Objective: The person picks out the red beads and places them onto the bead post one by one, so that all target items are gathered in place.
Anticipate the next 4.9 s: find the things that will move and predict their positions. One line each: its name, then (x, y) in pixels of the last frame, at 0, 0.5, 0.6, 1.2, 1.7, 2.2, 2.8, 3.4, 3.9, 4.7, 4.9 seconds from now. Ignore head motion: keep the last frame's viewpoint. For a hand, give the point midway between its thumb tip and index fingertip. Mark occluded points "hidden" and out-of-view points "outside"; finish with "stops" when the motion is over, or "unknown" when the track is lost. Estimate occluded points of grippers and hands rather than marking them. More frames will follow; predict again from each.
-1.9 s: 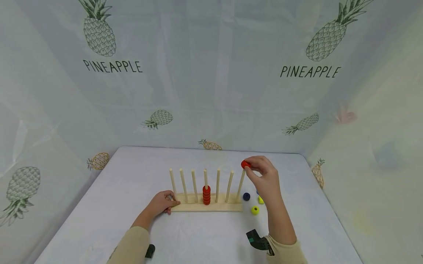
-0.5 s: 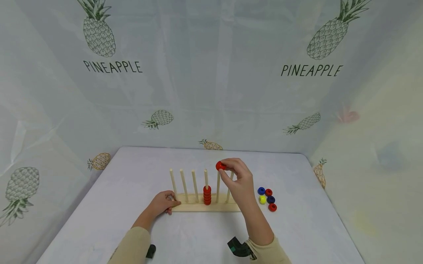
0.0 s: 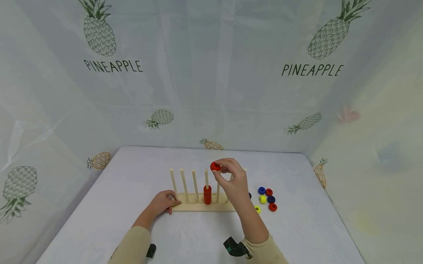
red wooden bead: (215, 166) (211, 168) (210, 169) (208, 169) (207, 170) (207, 170) (207, 169) (206, 170) (206, 172) (208, 186) (208, 186)
right hand: (214, 169) (210, 171) (209, 171) (207, 170) (206, 171) (206, 171) (206, 171) (205, 172) (205, 173) (212, 171) (217, 171)

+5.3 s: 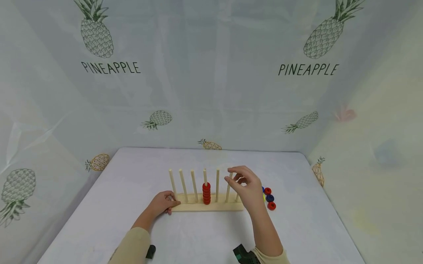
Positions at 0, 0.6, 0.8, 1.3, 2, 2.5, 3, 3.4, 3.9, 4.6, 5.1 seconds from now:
right hand: (228, 176) (246, 183) (249, 187) (257, 196) (266, 200) (270, 204) (272, 206) (273, 207) stops

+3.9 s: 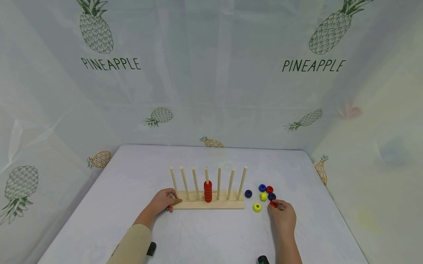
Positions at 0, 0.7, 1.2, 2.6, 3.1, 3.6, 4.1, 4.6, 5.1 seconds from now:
red wooden bead: (274, 204) (274, 204) (274, 203) (260, 202) (250, 203) (241, 204) (233, 204) (227, 202) (223, 196)
right hand: (276, 207) (276, 208) (276, 208) (263, 204) (252, 207) (242, 207) (234, 207) (227, 205) (224, 200)

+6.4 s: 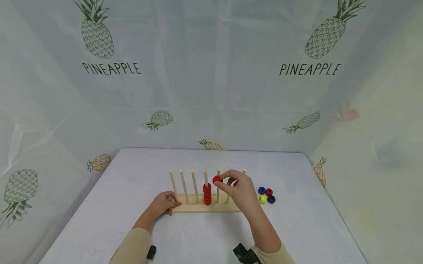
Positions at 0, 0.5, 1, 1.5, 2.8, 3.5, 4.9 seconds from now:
red wooden bead: (217, 180) (213, 175) (212, 170) (208, 170) (206, 168) (205, 168) (206, 183)
right hand: (218, 184) (214, 180) (213, 176) (208, 174) (205, 171) stops

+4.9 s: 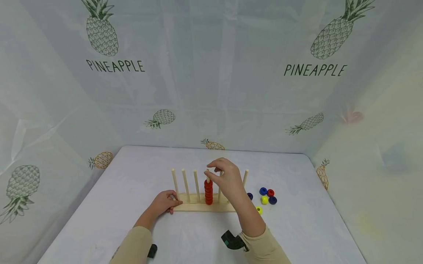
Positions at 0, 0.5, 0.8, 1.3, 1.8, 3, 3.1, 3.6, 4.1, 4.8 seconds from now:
right hand: (206, 172) (209, 170) (216, 167) (234, 168) (250, 174) (263, 186) (263, 186) (267, 189) (271, 192) (272, 193)

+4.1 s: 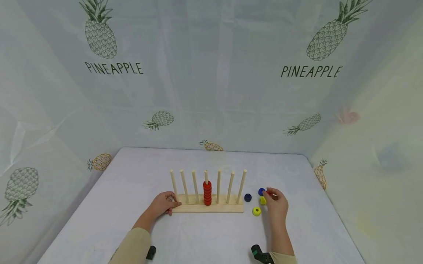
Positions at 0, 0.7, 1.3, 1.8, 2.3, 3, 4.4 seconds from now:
red wooden bead: (270, 193) (269, 193) (269, 193) (269, 193) (269, 193) (269, 192) (266, 185)
right hand: (269, 192) (271, 193) (271, 195) (271, 195) (272, 196) (273, 194) (269, 183)

